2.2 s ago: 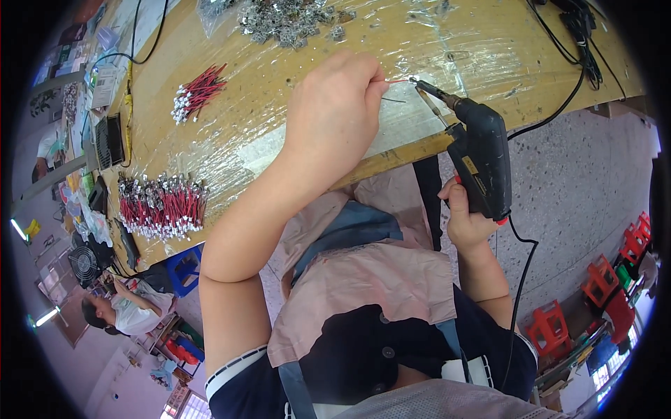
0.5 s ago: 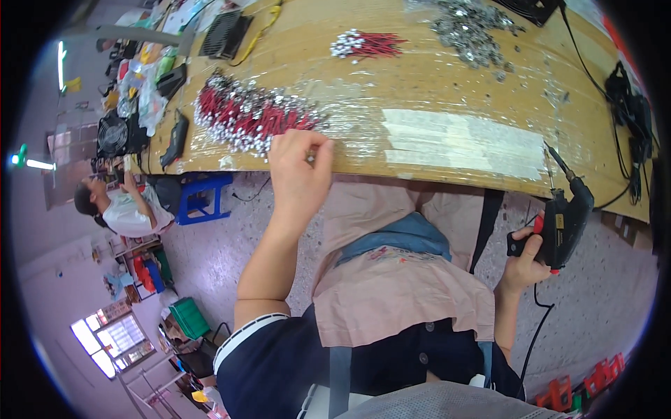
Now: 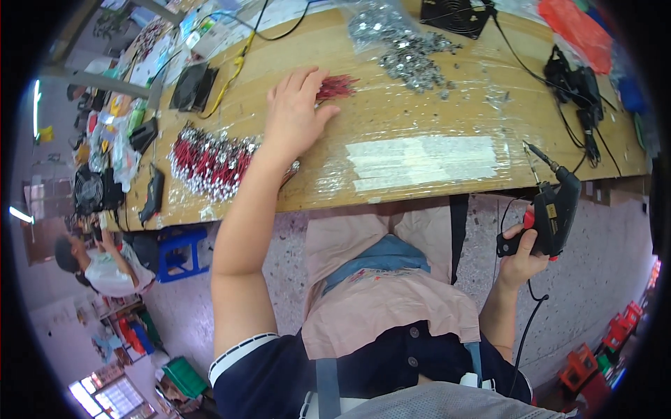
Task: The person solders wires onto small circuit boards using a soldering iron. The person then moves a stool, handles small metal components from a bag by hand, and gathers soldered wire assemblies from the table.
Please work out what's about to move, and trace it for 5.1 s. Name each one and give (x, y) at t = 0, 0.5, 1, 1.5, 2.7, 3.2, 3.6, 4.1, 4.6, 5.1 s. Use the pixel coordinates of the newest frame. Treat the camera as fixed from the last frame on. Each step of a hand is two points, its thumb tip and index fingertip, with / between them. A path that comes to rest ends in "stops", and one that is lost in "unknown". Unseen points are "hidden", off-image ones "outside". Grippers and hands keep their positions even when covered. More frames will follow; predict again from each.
black soldering gun: (553, 209) hidden (552, 127) (543, 113) stops
small bunch of red wires with white plugs: (325, 88) (331, 79) (320, 82) (304, 77) (290, 85) stops
red plastic stool: hidden hidden hidden hidden (351, 264) (352, 273) (353, 281) (377, 290) (364, 299) (363, 298)
left hand: (333, 105)/(325, 78) (331, 89)/(327, 77) (312, 88)/(308, 82) (305, 91)/(295, 75) (343, 297)/(337, 300) (326, 302)/(326, 305) (371, 307)/(347, 298) (372, 321)/(335, 321) (346, 322)/(315, 316) (336, 324)/(323, 322)

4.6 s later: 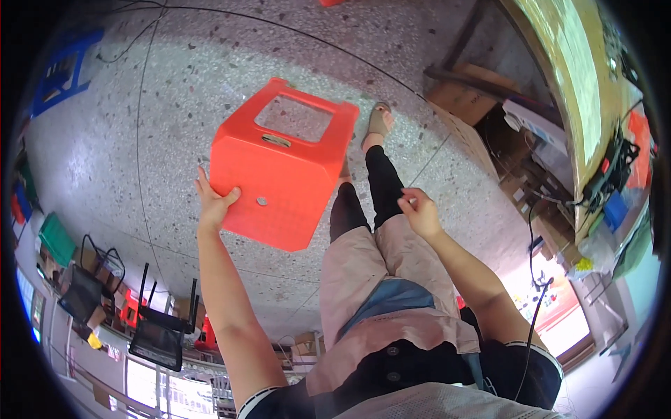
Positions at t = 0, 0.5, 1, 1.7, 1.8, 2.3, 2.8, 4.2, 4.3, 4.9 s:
red plastic stool: (281, 166) (279, 164) (255, 155) (254, 162) (258, 161) (227, 138) stops
left hand: (240, 190)/(199, 169) (228, 190)/(209, 182) (199, 195)/(183, 200) (195, 197)/(181, 202) (202, 189)/(185, 194) (277, 181)/(255, 171) (478, 258)/(474, 255) unknown
right hand: (401, 202)/(405, 191) (326, 203)/(332, 176) (366, 65)/(365, 65) (379, 81)/(384, 80) (386, 101)/(391, 99) (416, 183)/(417, 183) (494, 252)/(492, 246) unknown

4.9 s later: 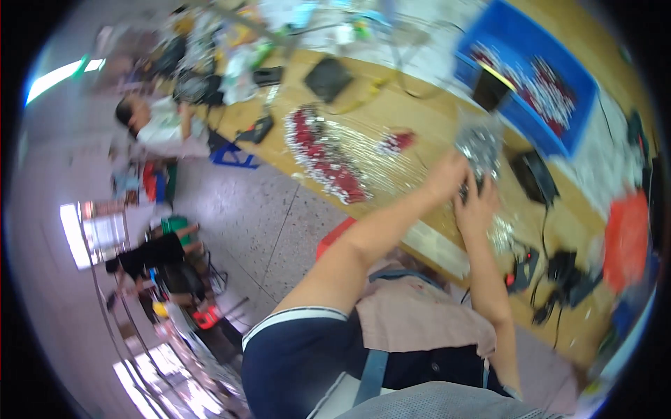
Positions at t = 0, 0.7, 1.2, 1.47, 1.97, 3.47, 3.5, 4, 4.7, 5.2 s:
clear plastic bag of metal parts: (479, 141) (474, 137) (473, 136) (475, 139) (474, 137) (452, 140) (452, 139) (453, 139) (452, 148) (456, 150)
large heap of small metal parts: (472, 186) hidden hidden hidden (478, 172) hidden hidden (489, 198) (481, 176) (476, 164)
left hand: (463, 173)/(461, 170) (480, 163)/(474, 159) (473, 163)/(473, 156) (471, 162)/(470, 155) (461, 154)/(461, 148) (465, 160)/(464, 150) (465, 159)/(464, 151) (462, 158)/(462, 159) (466, 169)/(468, 164) (467, 155)/(469, 152)
right hand: (457, 193)/(470, 171) (473, 178)/(478, 166) (471, 171)/(472, 170) (470, 176)/(470, 175) (465, 183)/(465, 182) (467, 181)/(473, 177) (467, 181)/(473, 178) (497, 177)/(488, 179) (486, 163)/(477, 155) (492, 145)/(479, 146)

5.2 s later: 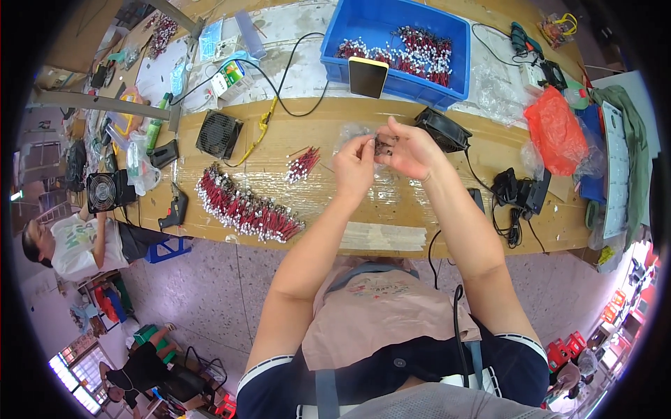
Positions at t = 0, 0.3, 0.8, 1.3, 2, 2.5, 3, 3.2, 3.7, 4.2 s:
clear plastic bag of metal parts: (359, 141) (365, 145) (373, 139) (368, 115) (368, 122) (364, 121) (361, 120) stops
left hand: (370, 141)/(372, 138) (361, 134)/(365, 134) (359, 118)/(361, 121) (349, 99)/(351, 103) (352, 113)/(354, 116) (352, 116)/(352, 117) (356, 123)/(356, 123) (358, 122)/(358, 123) (362, 195)/(349, 156) (378, 196)/(373, 157)
right hand: (389, 121)/(378, 127) (365, 120)/(360, 125) (422, 150)/(417, 149) (397, 166)/(392, 147) (407, 157)/(403, 138) (398, 155)/(392, 137) (407, 151)/(413, 135) (404, 151)/(414, 136) (415, 204)/(427, 173) (403, 186)/(399, 151)

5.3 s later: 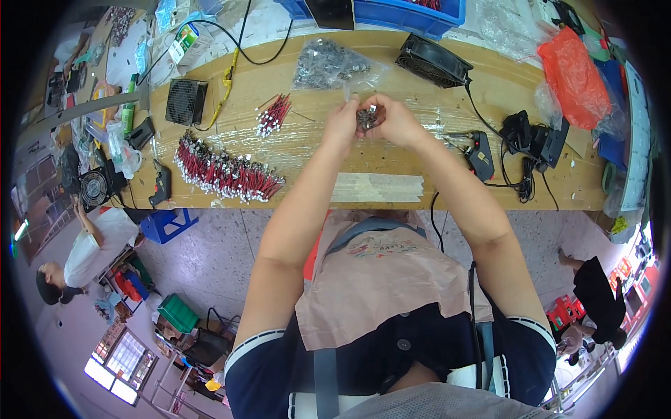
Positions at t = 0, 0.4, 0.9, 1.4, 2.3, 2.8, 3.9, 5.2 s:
clear plastic bag of metal parts: (332, 65) (332, 65) (332, 65) (332, 65) (332, 65) (332, 65) (332, 65) (331, 95)
small handful of small metal parts: (366, 117) (349, 129) (325, 130) (349, 130) (335, 173) (328, 162) (363, 141) hidden
left hand: (355, 100)/(363, 107) (347, 102)/(360, 112) (318, 110)/(329, 114) (338, 109)/(351, 114) (323, 149)/(333, 153) (318, 145)/(329, 148) (353, 121)/(363, 125) (363, 79)/(358, 74)
right hand: (366, 136)/(363, 113) (354, 142)/(347, 121) (365, 105)/(359, 92) (360, 128)/(352, 124) (333, 166)/(327, 156) (364, 120)/(357, 116) (368, 112)/(361, 101) (371, 87)/(371, 82)

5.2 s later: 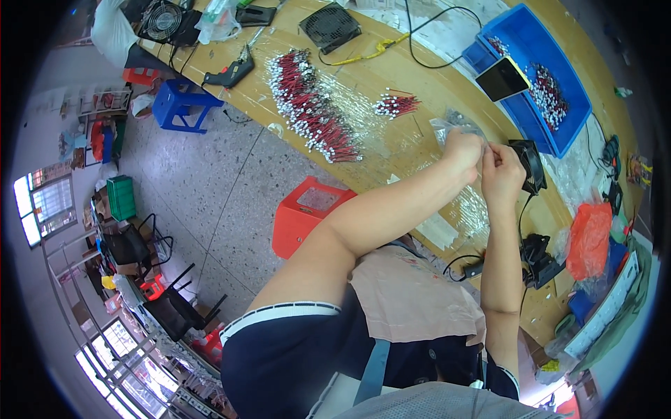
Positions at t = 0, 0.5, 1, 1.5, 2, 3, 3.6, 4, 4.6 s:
clear plastic bag of metal parts: (461, 130) (474, 119) (464, 112) stops
left hand: (481, 137)/(479, 130) (474, 128)/(476, 122) (370, 163)/(374, 166) (336, 165)/(334, 158) (347, 200)/(343, 188) (271, 136)/(268, 125) (284, 82)/(282, 80) (276, 107)/(270, 107) (277, 89)/(270, 73)
right hand: (490, 149)/(491, 146) (501, 107)/(503, 110) (474, 174)/(478, 167) (479, 242)/(485, 237) (471, 316)/(475, 314) (441, 292)/(442, 292) (375, 288)/(381, 290) (403, 264)/(411, 260) (359, 188)/(365, 186)

